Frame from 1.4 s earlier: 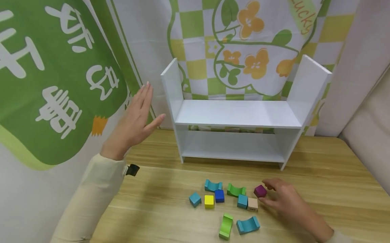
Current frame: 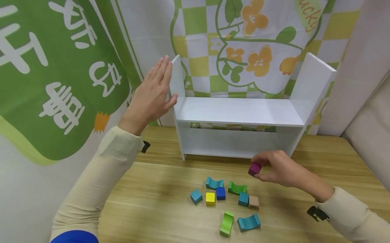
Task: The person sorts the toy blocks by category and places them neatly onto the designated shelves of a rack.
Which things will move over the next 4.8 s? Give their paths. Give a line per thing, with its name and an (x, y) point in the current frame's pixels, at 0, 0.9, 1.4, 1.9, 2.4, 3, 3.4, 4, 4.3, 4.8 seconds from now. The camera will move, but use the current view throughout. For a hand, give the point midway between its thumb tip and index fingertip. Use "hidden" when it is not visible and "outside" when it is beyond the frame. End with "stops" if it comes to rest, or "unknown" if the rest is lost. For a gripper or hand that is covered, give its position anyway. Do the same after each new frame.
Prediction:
purple cube block: (255, 169) (212, 126) (196, 116) (192, 114) stops
right hand: (247, 169) (206, 127) (190, 116) (186, 114) (186, 111) (198, 116) (207, 142) (214, 180) (214, 187) (214, 191)

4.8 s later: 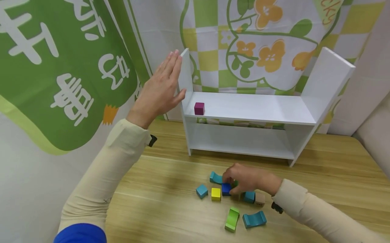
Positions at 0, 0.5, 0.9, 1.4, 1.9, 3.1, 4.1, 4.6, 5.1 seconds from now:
dark blue cube block: (226, 190) (226, 189) (226, 182) (227, 157) (225, 127) (219, 110) stops
right hand: (220, 188) (219, 188) (219, 181) (220, 156) (221, 126) (214, 109) (214, 122) (212, 154) (211, 179)

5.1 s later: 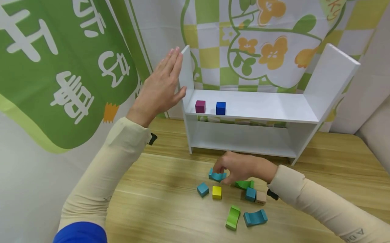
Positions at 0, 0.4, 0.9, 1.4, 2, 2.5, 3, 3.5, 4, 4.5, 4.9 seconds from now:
yellow cube block: (217, 192) (217, 192) (217, 192) (223, 183) (235, 156) (242, 127) (242, 111) stops
right hand: (212, 177) (211, 188) (210, 191) (217, 181) (229, 154) (236, 126) (236, 110) (235, 109) (234, 108) (239, 109) (245, 132)

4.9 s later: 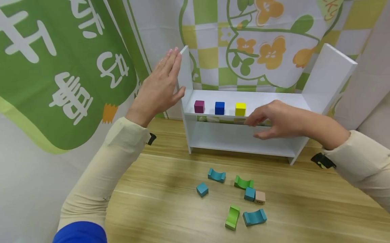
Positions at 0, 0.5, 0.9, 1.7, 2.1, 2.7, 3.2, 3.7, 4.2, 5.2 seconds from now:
natural wood cube block: (260, 197) (260, 197) (260, 197) (260, 195) (260, 181) (264, 139) (261, 112) stops
right hand: (244, 132) (252, 172) (253, 191) (250, 194) (251, 180) (256, 140) (252, 112) (251, 109) (251, 110) (250, 139)

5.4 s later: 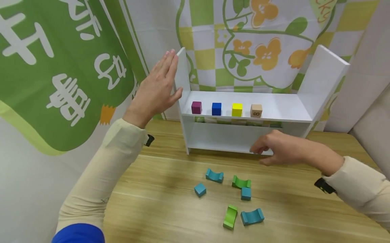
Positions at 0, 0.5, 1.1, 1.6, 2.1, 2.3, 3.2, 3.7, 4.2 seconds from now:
teal cube block: (246, 194) (246, 194) (246, 193) (247, 193) (258, 184) (264, 173) (279, 117) (276, 113) (276, 112)
right hand: (248, 158) (244, 187) (238, 190) (238, 190) (249, 180) (255, 171) (272, 116) (269, 111) (268, 109)

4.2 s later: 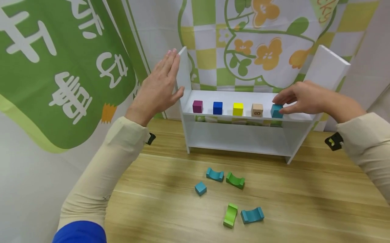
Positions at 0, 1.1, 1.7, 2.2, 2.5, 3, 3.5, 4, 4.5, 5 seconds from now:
teal cube block: (200, 188) (200, 188) (200, 188) (200, 188) (200, 188) (203, 188) (220, 188) (253, 176) (283, 154) (300, 126)
right hand: (268, 109) (235, 133) (208, 169) (201, 186) (198, 191) (199, 188) (213, 185) (244, 175) (274, 153) (291, 127)

